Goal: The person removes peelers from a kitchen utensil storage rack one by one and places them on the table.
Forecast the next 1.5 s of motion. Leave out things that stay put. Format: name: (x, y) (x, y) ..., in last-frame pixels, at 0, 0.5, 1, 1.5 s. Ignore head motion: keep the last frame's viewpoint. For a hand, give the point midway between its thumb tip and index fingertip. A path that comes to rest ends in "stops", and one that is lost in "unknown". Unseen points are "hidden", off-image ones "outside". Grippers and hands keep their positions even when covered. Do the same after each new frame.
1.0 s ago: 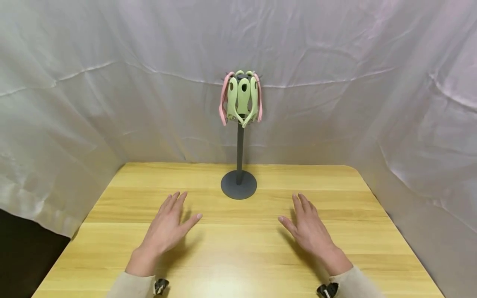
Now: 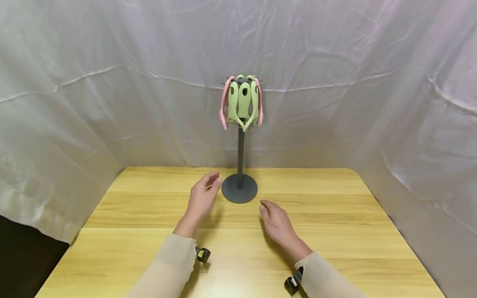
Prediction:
left hand: (222, 176) (235, 158) (243, 151) (244, 152)
right hand: (262, 202) (256, 191) stops

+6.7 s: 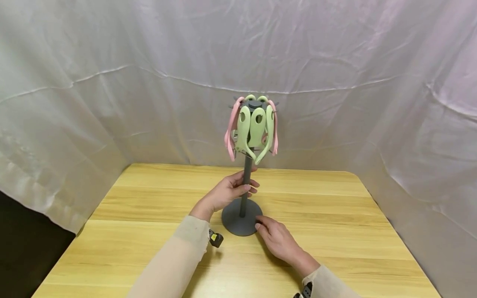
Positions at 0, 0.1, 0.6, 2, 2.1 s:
right hand: (257, 220) (257, 220) (258, 219) (269, 176) (271, 171)

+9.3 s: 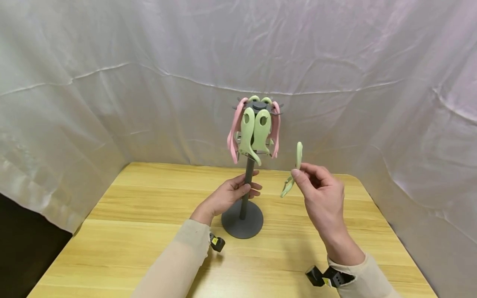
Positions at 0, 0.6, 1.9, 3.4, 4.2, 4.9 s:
light green peeler: (297, 169) (297, 189) (278, 220) (276, 223) stops
right hand: (296, 169) (297, 189) (280, 218) (279, 223) (278, 222) (279, 203)

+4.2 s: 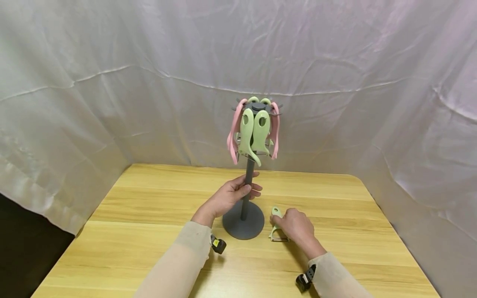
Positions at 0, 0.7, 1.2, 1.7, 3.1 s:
right hand: (279, 222) (280, 203) (279, 191) (287, 161) (279, 131)

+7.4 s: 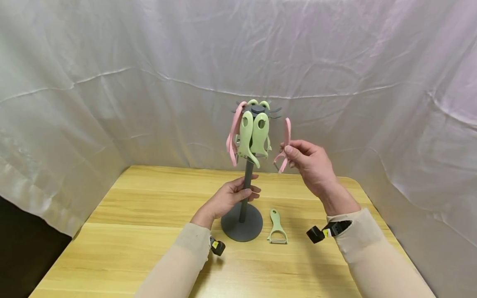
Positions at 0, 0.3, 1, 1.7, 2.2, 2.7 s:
pink peeler: (288, 145) (285, 154) (290, 167) (294, 182) (296, 194) (295, 203)
right hand: (285, 148) (283, 155) (288, 168) (293, 182) (295, 194) (296, 203)

